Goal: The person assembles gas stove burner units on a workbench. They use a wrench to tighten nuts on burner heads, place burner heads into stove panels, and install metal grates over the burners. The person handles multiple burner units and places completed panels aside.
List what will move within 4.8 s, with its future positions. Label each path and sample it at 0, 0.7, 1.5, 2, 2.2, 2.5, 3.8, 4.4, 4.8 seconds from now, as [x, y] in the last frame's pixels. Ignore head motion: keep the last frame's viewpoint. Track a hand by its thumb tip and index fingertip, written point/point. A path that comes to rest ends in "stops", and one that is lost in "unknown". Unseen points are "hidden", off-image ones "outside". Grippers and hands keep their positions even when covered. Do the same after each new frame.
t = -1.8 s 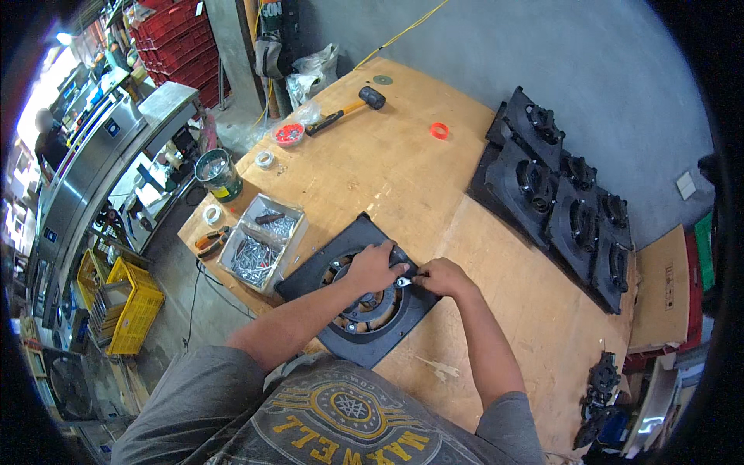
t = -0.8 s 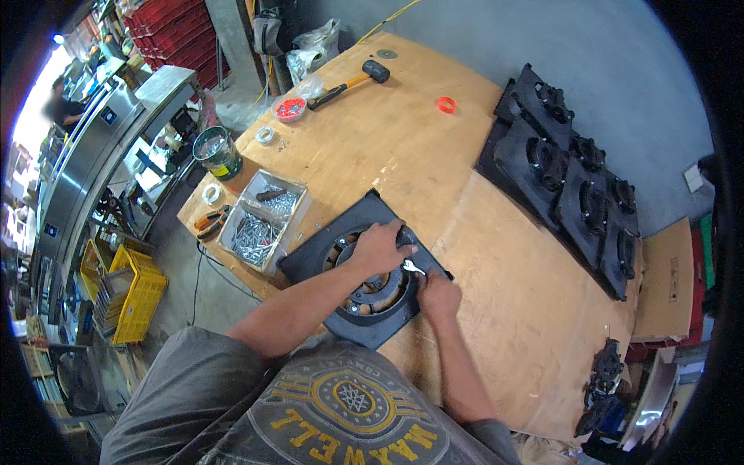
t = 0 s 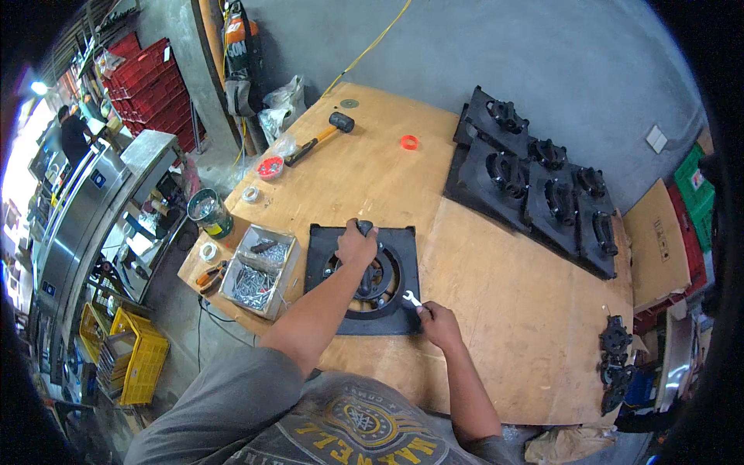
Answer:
silver combination wrench: [422, 309] [379, 317] [391, 324] [395, 312] [368, 314] [395, 320] [406, 290] [396, 315] [396, 311]
left hand: [375, 231]/[354, 223] [379, 227]/[362, 211] [387, 292]/[394, 261] [387, 292]/[395, 260] [386, 293]/[394, 260] [380, 299]/[389, 284] [383, 291]/[383, 284] stops
right hand: [419, 309]/[421, 310] [379, 310]/[377, 315] [385, 313]/[382, 321] [389, 302]/[388, 311] [372, 304]/[368, 308] [391, 309]/[388, 316] [401, 290]/[401, 291] [388, 304]/[390, 306] [386, 299]/[389, 299]

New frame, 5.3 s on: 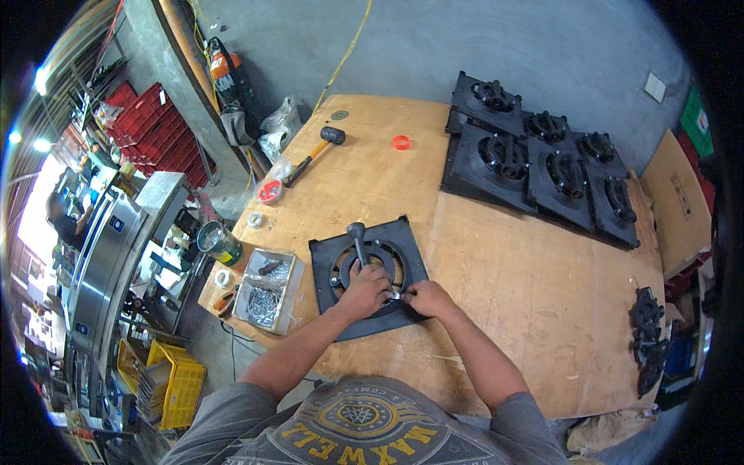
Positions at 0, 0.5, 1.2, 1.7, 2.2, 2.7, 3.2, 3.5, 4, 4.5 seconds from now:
silver combination wrench: [415, 299] [407, 317] [403, 321] [401, 319] [416, 304] [413, 312] [415, 314] [416, 306] [418, 308] [393, 326]
left hand: [389, 297]/[389, 290] [389, 297]/[388, 290] [390, 297]/[388, 290] [389, 296]/[388, 290] [389, 297]/[388, 290] [389, 298]/[388, 290] [389, 281]/[385, 272] [393, 266]/[386, 261] [393, 258]/[387, 258] [392, 257]/[385, 258]
right hand: [401, 297]/[407, 298] [398, 306]/[401, 312] [398, 310]/[397, 315] [394, 308]/[396, 311] [408, 301]/[406, 302] [402, 304]/[404, 311] [408, 311]/[403, 315] [415, 306]/[407, 307] [414, 307]/[409, 311] [393, 315]/[386, 314]

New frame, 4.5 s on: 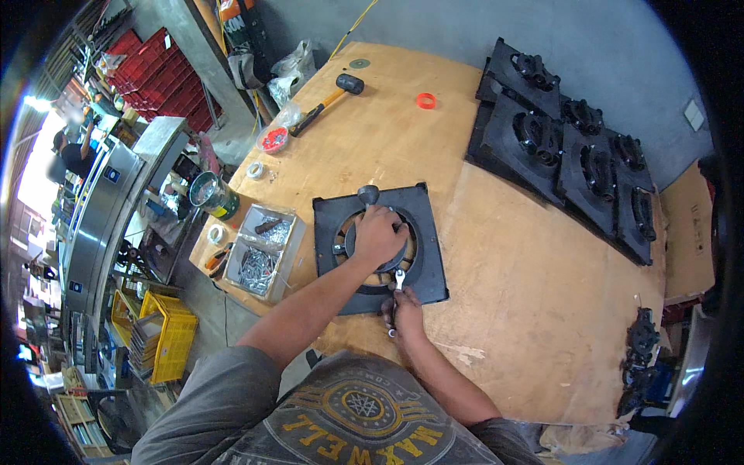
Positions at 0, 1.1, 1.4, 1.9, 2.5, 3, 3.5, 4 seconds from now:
silver combination wrench: [396, 303] [407, 302] [423, 294] [428, 277] [416, 291] [440, 261] [425, 254] [425, 256]
left hand: [404, 227]/[397, 227] [405, 228]/[397, 228] [404, 227]/[396, 226] [406, 227]/[399, 228] [406, 226]/[398, 225] [406, 227]/[399, 226] [396, 273]/[404, 240] [394, 274]/[407, 236]
right hand: [397, 291]/[390, 289] [404, 290]/[396, 291] [414, 286]/[411, 295] [417, 275]/[423, 283] [411, 285]/[410, 293] [440, 252]/[443, 242] [430, 246]/[442, 236] [419, 265]/[430, 251]

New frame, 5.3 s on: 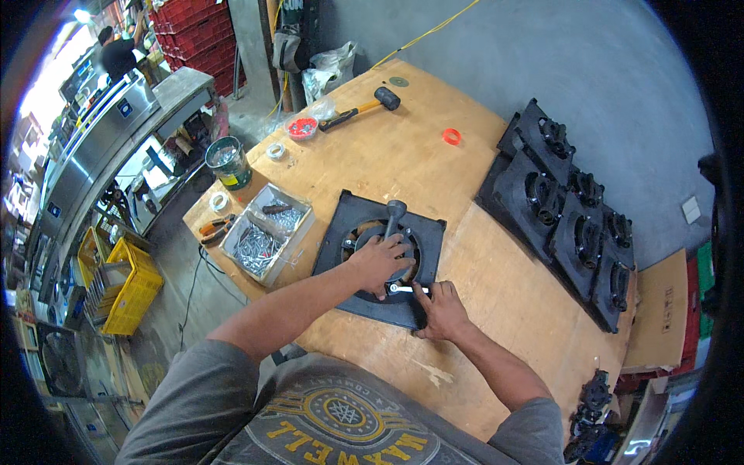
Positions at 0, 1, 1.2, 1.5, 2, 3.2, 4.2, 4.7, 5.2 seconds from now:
black square stove panel with burner: [379, 258] [379, 257] [377, 256] [380, 258] [379, 260] [375, 264] [389, 266] [421, 275] [423, 277]
silver combination wrench: [418, 289] [423, 291] [415, 294] [429, 285] [427, 224] [431, 229] [447, 283] [426, 324] [428, 316]
left hand: [380, 296]/[411, 261] [388, 293]/[419, 258] [383, 293]/[414, 257] [408, 257]/[405, 228] [399, 230]/[383, 221] [404, 231]/[391, 225] [365, 270]/[347, 257] [397, 292]/[393, 271] [413, 296]/[405, 260]
right hand: [418, 334]/[417, 284] [415, 328]/[427, 288] [413, 329]/[422, 292] [423, 290]/[434, 287] [421, 226]/[430, 221] [430, 275]/[432, 228] [444, 285]/[444, 286] [426, 326]/[424, 330] [422, 314]/[424, 321]

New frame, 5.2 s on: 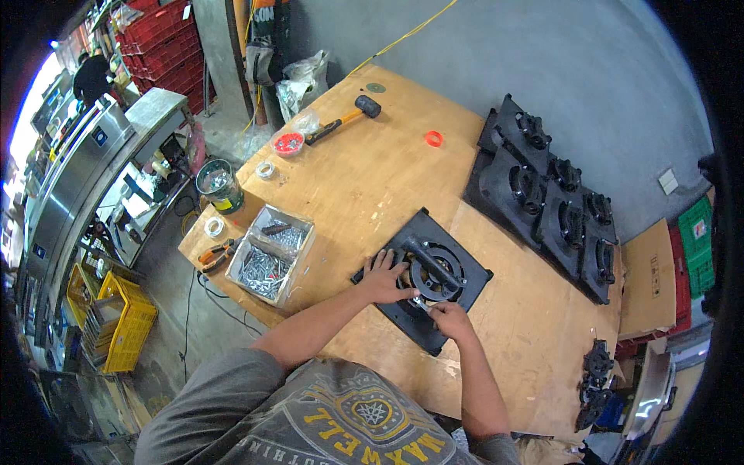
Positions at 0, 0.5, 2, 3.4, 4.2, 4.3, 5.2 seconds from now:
black square stove panel with burner: [424, 277] [421, 281] [405, 289] [541, 174] [531, 187] stops
silver combination wrench: [432, 312] [420, 318] [483, 365] stops
left hand: [418, 295]/[404, 263] [402, 314]/[401, 267] [392, 284]/[398, 267] [545, 152]/[535, 149] [500, 227]/[506, 199] [463, 258]/[467, 232] [295, 290]/[282, 276]
right hand: [428, 311]/[430, 317] [418, 316]/[418, 326] [492, 369]/[502, 365] [534, 356]/[534, 355] [527, 353]/[529, 350] [528, 353]/[530, 351] [477, 374]/[491, 364]

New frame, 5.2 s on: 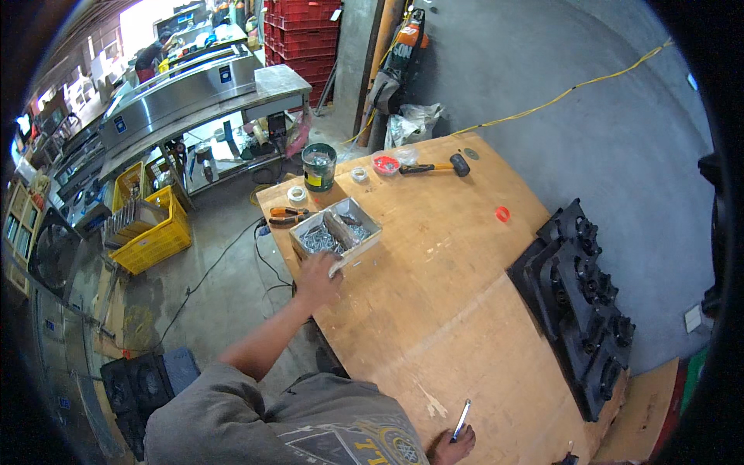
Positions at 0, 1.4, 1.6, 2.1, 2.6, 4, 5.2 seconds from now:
black cast-iron burner head: outside outside outside outside hidden [419, 331] [401, 322]
left hand: [342, 274]/[338, 257] [354, 246]/[350, 241] [346, 255]/[344, 251] [338, 300]/[335, 298] [362, 307]/[359, 304] [331, 317]/[331, 312] [347, 309]/[349, 302]
right hand: [451, 431]/[467, 428] outside outside outside unknown

